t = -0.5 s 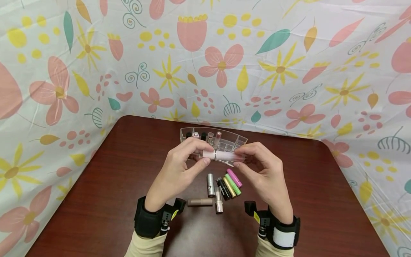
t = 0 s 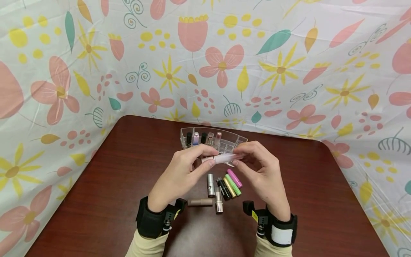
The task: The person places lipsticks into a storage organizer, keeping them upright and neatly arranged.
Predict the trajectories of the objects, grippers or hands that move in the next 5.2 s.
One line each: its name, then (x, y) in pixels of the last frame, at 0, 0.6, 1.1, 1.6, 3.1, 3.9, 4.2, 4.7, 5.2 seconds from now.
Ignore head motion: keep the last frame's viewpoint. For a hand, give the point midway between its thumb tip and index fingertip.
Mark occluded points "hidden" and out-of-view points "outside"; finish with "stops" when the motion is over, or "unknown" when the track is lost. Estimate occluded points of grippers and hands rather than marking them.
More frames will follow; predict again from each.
pale pink frosted lipstick: (222, 158) (224, 158) (225, 154) (220, 153) (216, 163) (211, 158) (204, 147) (198, 145) (199, 145)
left hand: (223, 159) (224, 158) (230, 159) (232, 155) (228, 160) (220, 158) (207, 158) (193, 162) (194, 162)
right hand: (239, 158) (240, 157) (240, 144) (231, 145) (220, 155) (217, 156) (210, 142) (203, 138) (204, 140)

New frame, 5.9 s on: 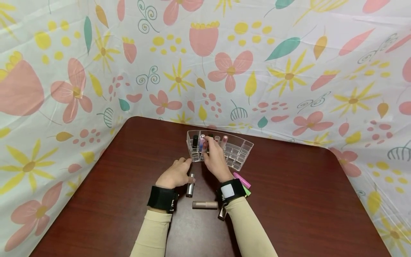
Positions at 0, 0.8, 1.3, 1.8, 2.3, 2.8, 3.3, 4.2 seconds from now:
silver lipstick: (191, 186) (204, 183) (204, 183) (204, 183) (204, 183) (204, 183) (212, 183) (224, 183)
left hand: (200, 169) (203, 158) (207, 157) (207, 159) (208, 160) (216, 165) (227, 185) (221, 189)
right hand: (211, 145) (236, 157) (255, 155) (253, 157) (250, 159) (242, 167) (231, 178) (226, 184)

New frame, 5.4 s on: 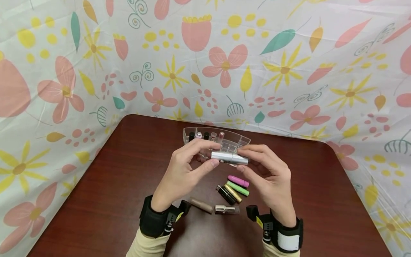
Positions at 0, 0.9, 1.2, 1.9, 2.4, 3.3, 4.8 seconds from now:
silver lipstick: (229, 158) (232, 158) (233, 158) (224, 158) (222, 160) (219, 166) (204, 166)
left hand: (225, 157) (236, 164) (239, 164) (238, 160) (237, 160) (234, 161) (208, 166)
right hand: (245, 161) (250, 154) (249, 152) (235, 151) (233, 155) (226, 155) (209, 162)

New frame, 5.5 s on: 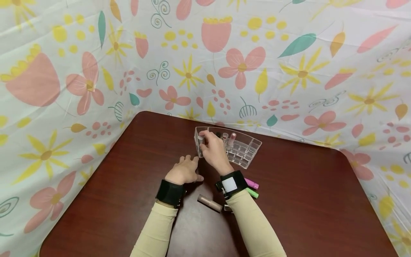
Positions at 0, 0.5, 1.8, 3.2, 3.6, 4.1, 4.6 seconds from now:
left hand: (207, 168) (207, 168) (229, 153) (233, 157) (256, 174) (245, 188) (246, 187)
right hand: (206, 139) (208, 142) (248, 152) (264, 162) (269, 173) (255, 193) (248, 199)

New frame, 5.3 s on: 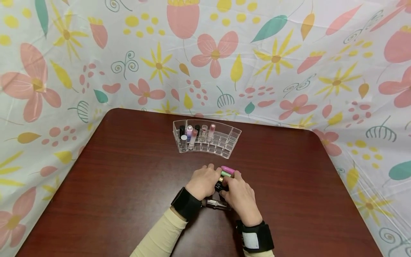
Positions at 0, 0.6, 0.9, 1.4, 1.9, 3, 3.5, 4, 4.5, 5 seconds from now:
black lipstick with white emblem: (220, 186) (216, 169) (216, 154) (221, 154) (218, 153) (210, 157) (209, 148) (212, 154) (212, 160) (208, 158)
left hand: (221, 181) (217, 162) (213, 153) (216, 153) (214, 154) (212, 152) (216, 148) (222, 151) (227, 150) (222, 148)
right hand: (228, 191) (225, 173) (225, 156) (230, 155) (227, 153) (221, 159) (217, 148) (219, 146) (222, 146) (216, 145)

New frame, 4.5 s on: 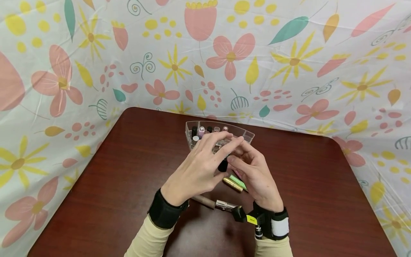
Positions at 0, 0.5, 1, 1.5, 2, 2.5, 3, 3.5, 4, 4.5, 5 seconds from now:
black lipstick with white emblem: (223, 163) (219, 161) (219, 160) (216, 144) (211, 138) (209, 142) (209, 144) (209, 144) (208, 145) hidden hidden
left hand: (239, 153) (234, 151) (233, 151) (216, 147) (214, 145) (213, 146) (214, 147) (214, 148) (215, 146) (224, 147) (230, 152)
right hand: (234, 149) (228, 148) (227, 146) (223, 136) (219, 136) (216, 138) (216, 140) (218, 141) (227, 144) (253, 151) (260, 156)

